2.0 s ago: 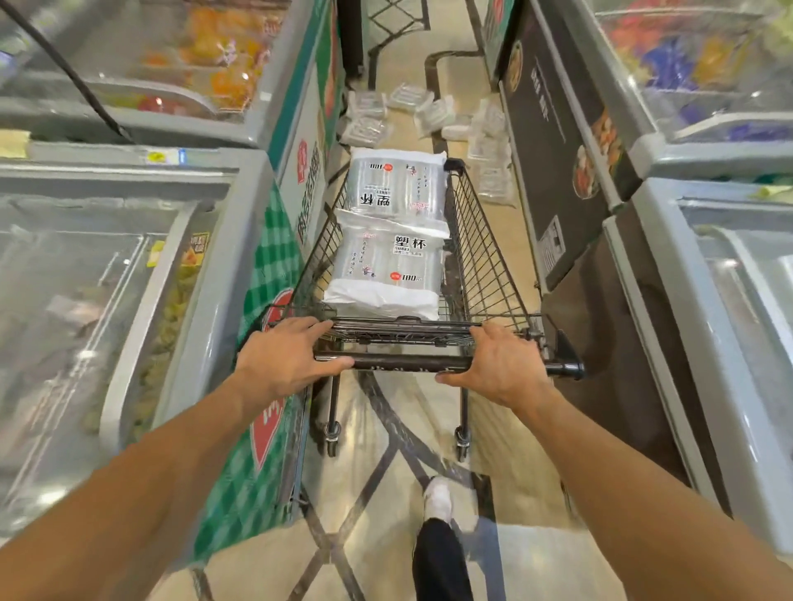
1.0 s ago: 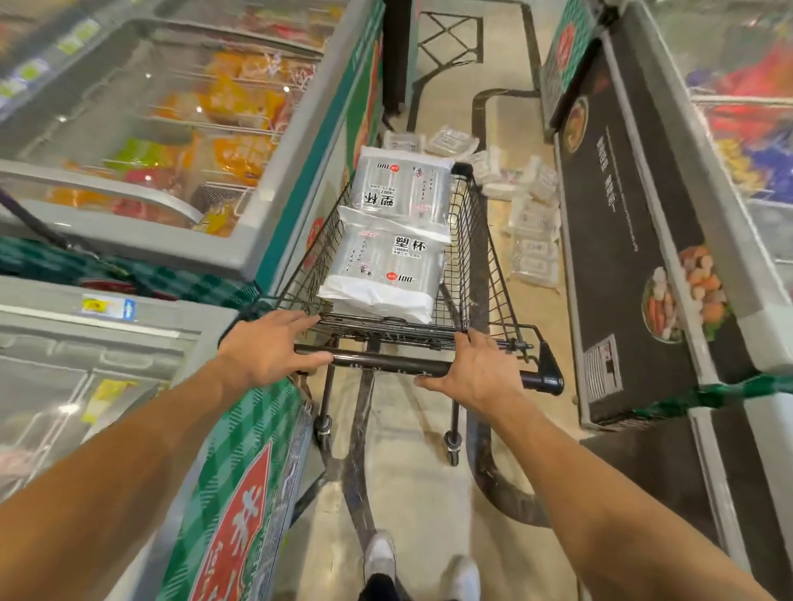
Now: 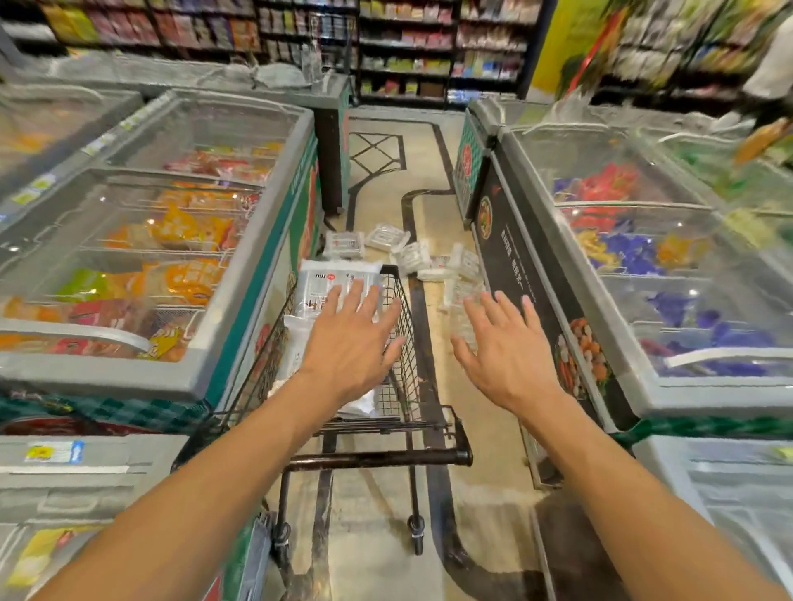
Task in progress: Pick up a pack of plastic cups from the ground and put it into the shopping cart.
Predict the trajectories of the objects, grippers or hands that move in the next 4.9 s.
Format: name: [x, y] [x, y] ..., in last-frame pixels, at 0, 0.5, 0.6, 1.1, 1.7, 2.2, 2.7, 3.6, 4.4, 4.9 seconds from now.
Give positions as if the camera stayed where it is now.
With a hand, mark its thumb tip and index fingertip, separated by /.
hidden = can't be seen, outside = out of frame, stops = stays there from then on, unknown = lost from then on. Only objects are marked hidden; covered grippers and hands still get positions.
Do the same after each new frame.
clear pack of plastic cups: [469, 333] [469, 333] [469, 333] [469, 333] [469, 333] [469, 333] [469, 333] [467, 331] [475, 276] [471, 213]
left hand: [403, 333]/[395, 294] [521, 270]/[503, 248] [530, 257]/[511, 237] [506, 208]/[492, 192] [516, 146]/[517, 133] [521, 144]/[529, 137] [505, 195]/[518, 196] [470, 322]/[478, 316] [477, 268]/[493, 266] [481, 212]/[506, 218]
right hand: [456, 332]/[470, 300] [595, 282]/[611, 264] [594, 268]/[608, 251] [552, 214]/[559, 202] [547, 153]/[557, 153] [542, 151]/[554, 152] [514, 212]/[527, 221] [469, 328]/[478, 352] [474, 275]/[480, 295] [465, 209]/[461, 233]

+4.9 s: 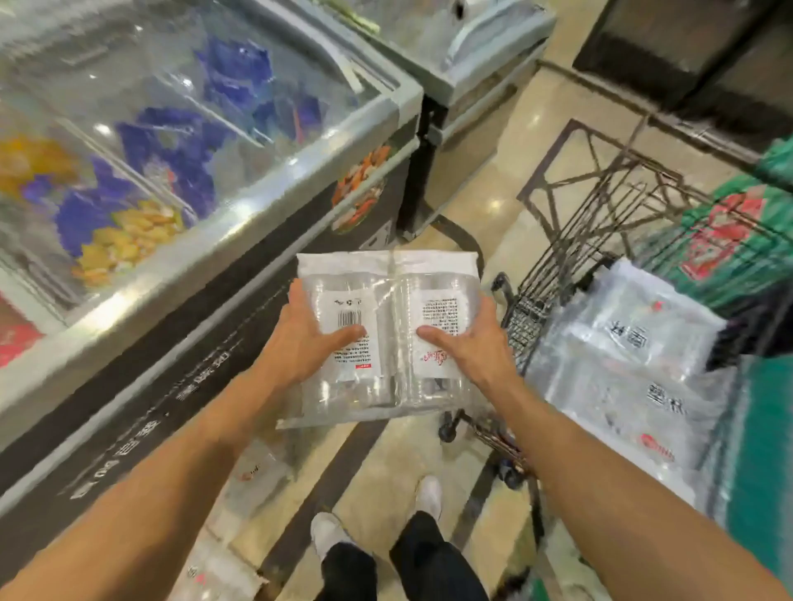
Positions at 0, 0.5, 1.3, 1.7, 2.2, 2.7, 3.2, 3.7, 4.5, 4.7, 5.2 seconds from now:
clear pack of plastic cups: [387, 337] [620, 387] [621, 425] [620, 419] stops
left hand: [359, 330]/[324, 283] [621, 372]/[598, 306] [650, 397]/[595, 344] [727, 387]/[697, 320] outside outside outside outside outside outside outside
right hand: [418, 330]/[465, 294] [694, 402]/[754, 387] [690, 425]/[724, 424] [779, 429]/outside outside outside outside outside outside outside outside

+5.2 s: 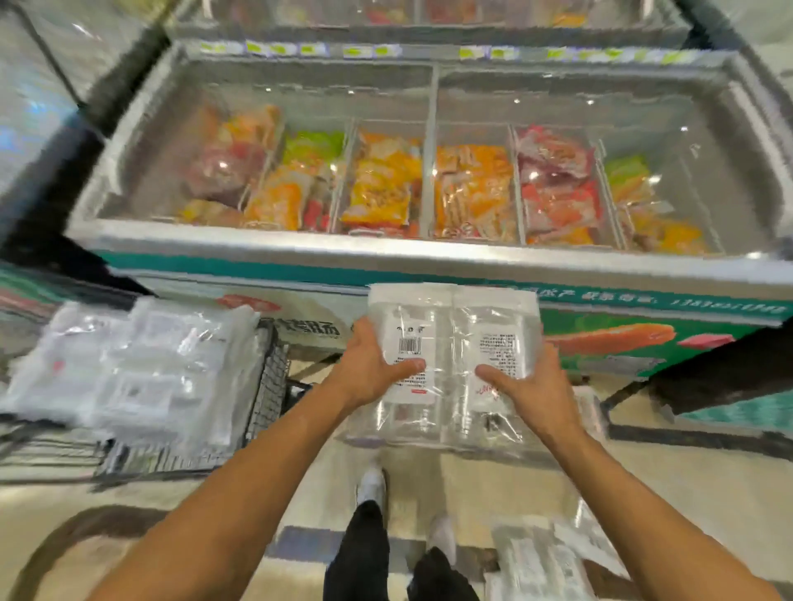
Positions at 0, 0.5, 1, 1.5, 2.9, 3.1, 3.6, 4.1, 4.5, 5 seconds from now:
clear pack of plastic cups: [450, 368] [126, 346] outside [47, 345] [34, 357] stops
left hand: [429, 363]/[382, 323] [72, 357]/[15, 355] outside [23, 359]/outside outside [115, 224]/[114, 175] [508, 326]/[516, 255] [718, 391]/[682, 341] [717, 412]/[696, 390] [613, 487]/[598, 465]
right hand: [478, 370]/[524, 336] [119, 323]/[162, 269] outside [42, 321]/[46, 292] [66, 230]/[81, 189] [197, 216]/[220, 173] [637, 375]/[678, 335] outside [792, 462]/outside [653, 510]/[689, 527]

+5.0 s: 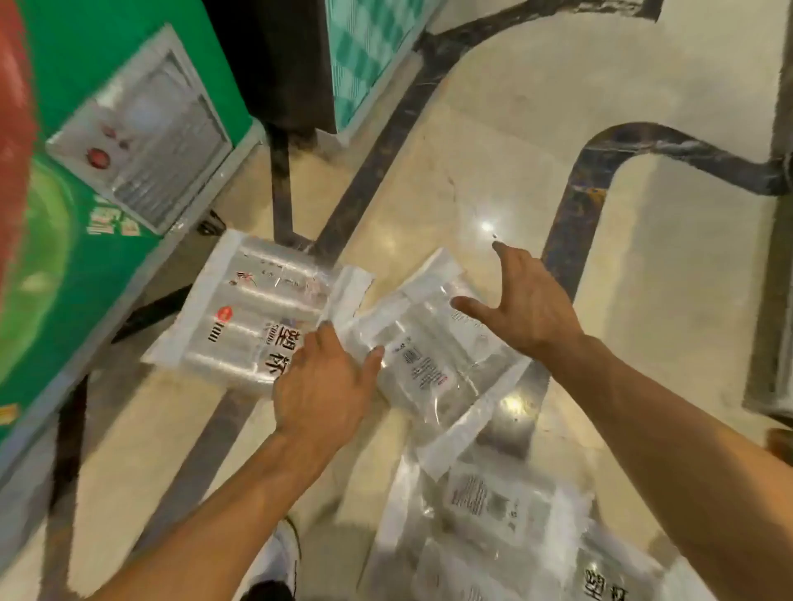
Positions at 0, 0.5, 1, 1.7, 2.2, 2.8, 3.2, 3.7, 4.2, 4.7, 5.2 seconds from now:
left hand: [381, 350]/[334, 341] [423, 369]/[352, 345] [407, 339]/[350, 319] unknown
right hand: [453, 297]/[499, 245] [441, 330]/[481, 287] [473, 322]/[518, 295] unknown

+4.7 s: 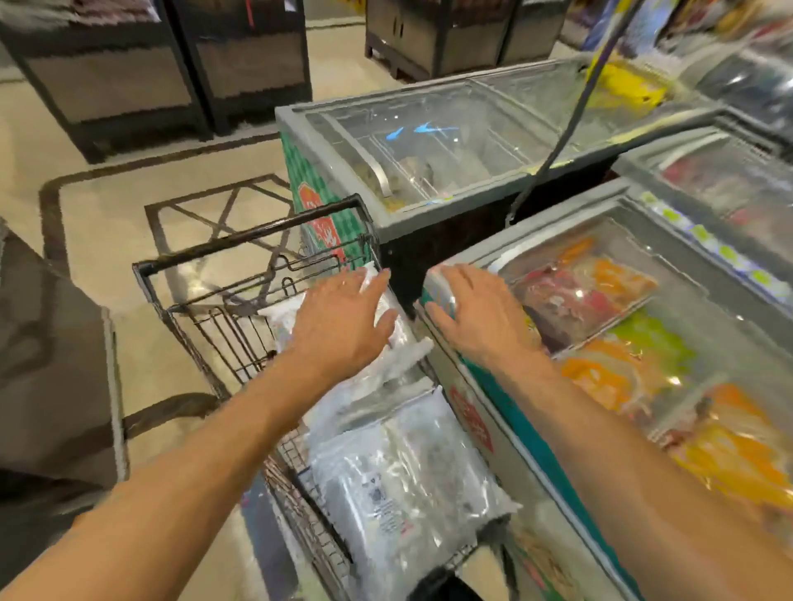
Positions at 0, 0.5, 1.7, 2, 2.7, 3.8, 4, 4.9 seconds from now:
left hand: [396, 305]/[386, 262] outside/[717, 539] unknown
right hand: [429, 301]/[447, 276] outside unknown

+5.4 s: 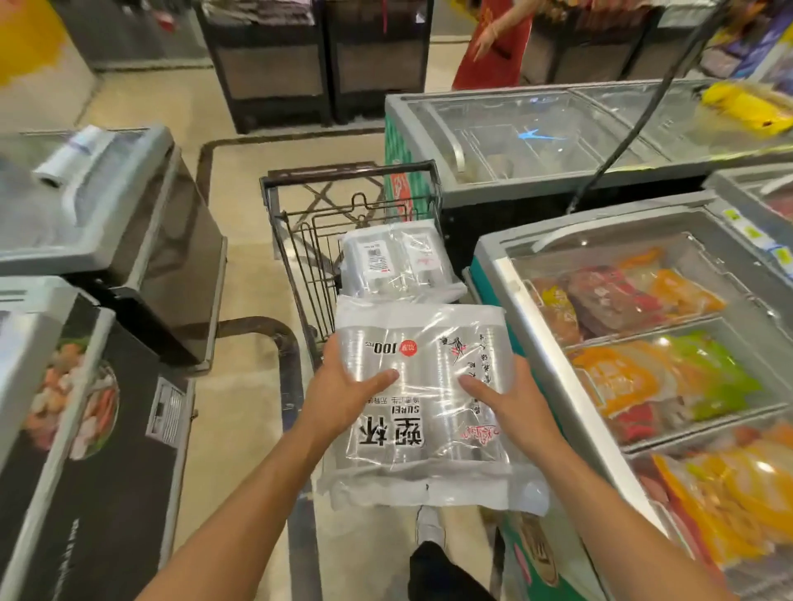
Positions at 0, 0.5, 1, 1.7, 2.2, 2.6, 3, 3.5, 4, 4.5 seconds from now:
clear pack of plastic cups: [428, 403] [429, 378] [423, 393] [407, 399] [407, 399] hidden hidden hidden hidden hidden
left hand: [395, 370]/[352, 330] [416, 336]/[362, 320] [410, 343]/[354, 334] [315, 342]/[267, 315] outside outside unknown
right hand: [461, 373]/[491, 346] [455, 333]/[477, 313] [442, 337]/[470, 320] [357, 311]/[352, 281] outside/[54, 584] outside outside outside outside outside

